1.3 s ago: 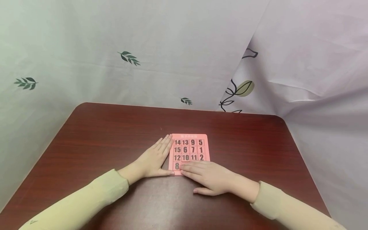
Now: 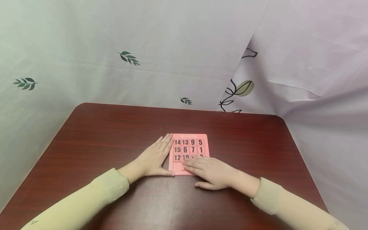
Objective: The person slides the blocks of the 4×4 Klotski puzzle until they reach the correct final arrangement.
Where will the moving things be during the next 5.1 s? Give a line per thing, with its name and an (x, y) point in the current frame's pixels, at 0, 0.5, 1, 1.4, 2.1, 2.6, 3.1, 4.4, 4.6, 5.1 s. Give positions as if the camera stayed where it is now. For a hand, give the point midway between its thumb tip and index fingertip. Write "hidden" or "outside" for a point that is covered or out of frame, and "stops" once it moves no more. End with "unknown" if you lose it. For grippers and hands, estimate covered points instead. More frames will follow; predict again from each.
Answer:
pink number 12 tile: (177, 158) (177, 159) (177, 167) stops
pink number 13 tile: (185, 142) (185, 142) (185, 142) (185, 142) (185, 142) (185, 142) hidden (179, 142) stops
pink number 14 tile: (178, 142) (178, 142) (178, 142) (178, 142) (178, 142) (178, 142) (177, 145) (177, 150) stops
pink number 15 tile: (178, 149) (178, 149) (178, 149) (178, 149) (177, 158) stops
right hand: (187, 177) (181, 174) (182, 182) (181, 171) (181, 172) (180, 159) (179, 157) (179, 156) (177, 155) (190, 156)

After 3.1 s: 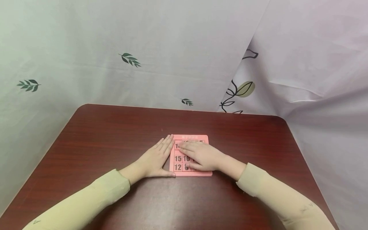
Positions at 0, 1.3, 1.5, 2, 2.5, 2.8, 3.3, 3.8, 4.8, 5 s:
right hand: (179, 158) (180, 156) (178, 156) (190, 157) (190, 155) (185, 155) (199, 154) (197, 155) (203, 164) (202, 159)

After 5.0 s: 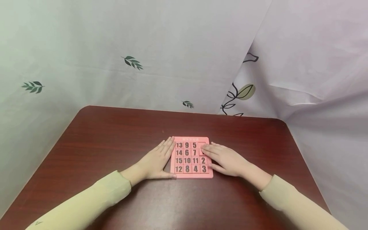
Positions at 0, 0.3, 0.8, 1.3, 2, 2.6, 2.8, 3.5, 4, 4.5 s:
pink number 2 tile: (204, 161) (204, 161) (204, 161) (204, 160) (203, 153) stops
pink number 3 tile: (204, 169) (204, 169) (204, 169) (204, 169) (204, 169) (204, 164) (204, 160) stops
pink number 4 tile: (196, 169) (196, 169) (196, 169) (196, 169) (196, 169) (196, 169) (196, 169) (197, 169) (204, 169) hidden
right hand: (203, 160) (203, 164) (202, 158) (205, 175) (204, 171) (207, 178) (205, 174) (200, 186) (206, 185) (193, 186)

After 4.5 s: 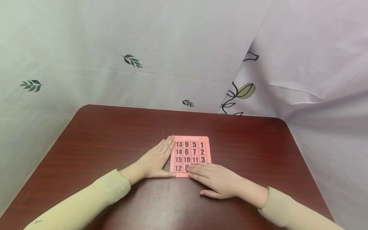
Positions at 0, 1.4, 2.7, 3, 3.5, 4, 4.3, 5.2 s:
pink number 8 tile: (187, 168) hidden hidden hidden hidden (195, 169) stops
pink number 12 tile: (178, 168) (179, 169) hidden hidden (187, 169) stops
pink number 14 tile: (179, 152) (179, 152) (179, 152) (179, 152) (179, 152) (178, 155) (178, 160) (178, 160)
pink number 15 tile: (178, 160) (178, 160) (178, 164) (178, 168) stops
right hand: (192, 186) (181, 183) (182, 179) (182, 184) (182, 171) (182, 170) (182, 176) (179, 158)

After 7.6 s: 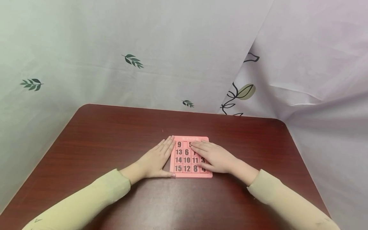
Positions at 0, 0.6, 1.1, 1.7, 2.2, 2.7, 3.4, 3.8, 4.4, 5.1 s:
pink number 3 tile: (203, 160) (203, 160) (203, 160) (203, 160) (203, 160) (203, 160) (203, 159) (203, 154) stops
pink number 4 tile: (204, 169) (204, 169) (204, 169) (204, 169) (204, 169) (204, 169) (204, 169) (204, 169) (204, 169) (203, 160)
right hand: (191, 157) (196, 155) (201, 158) (202, 161) (204, 163) (203, 163) (205, 172) (205, 170) (205, 176) (204, 174)

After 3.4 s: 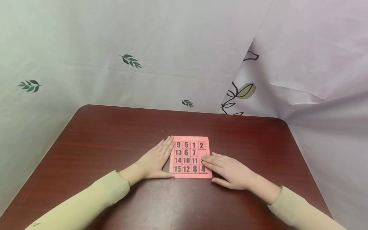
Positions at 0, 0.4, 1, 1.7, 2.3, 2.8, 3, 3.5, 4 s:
pink number 4 tile: (203, 169) (203, 169) (203, 169) (202, 160) stops
pink number 8 tile: (195, 169) (195, 169) (195, 169) (195, 169) (195, 169) (203, 169) hidden hidden hidden
pink number 12 tile: (186, 169) (186, 169) (186, 169) (186, 169) (186, 169) (186, 169) (186, 169) (186, 169) (195, 169)
right hand: (204, 173) (204, 170) (205, 177) (204, 175) (197, 183) (205, 183) (202, 183) (187, 186) (196, 185)

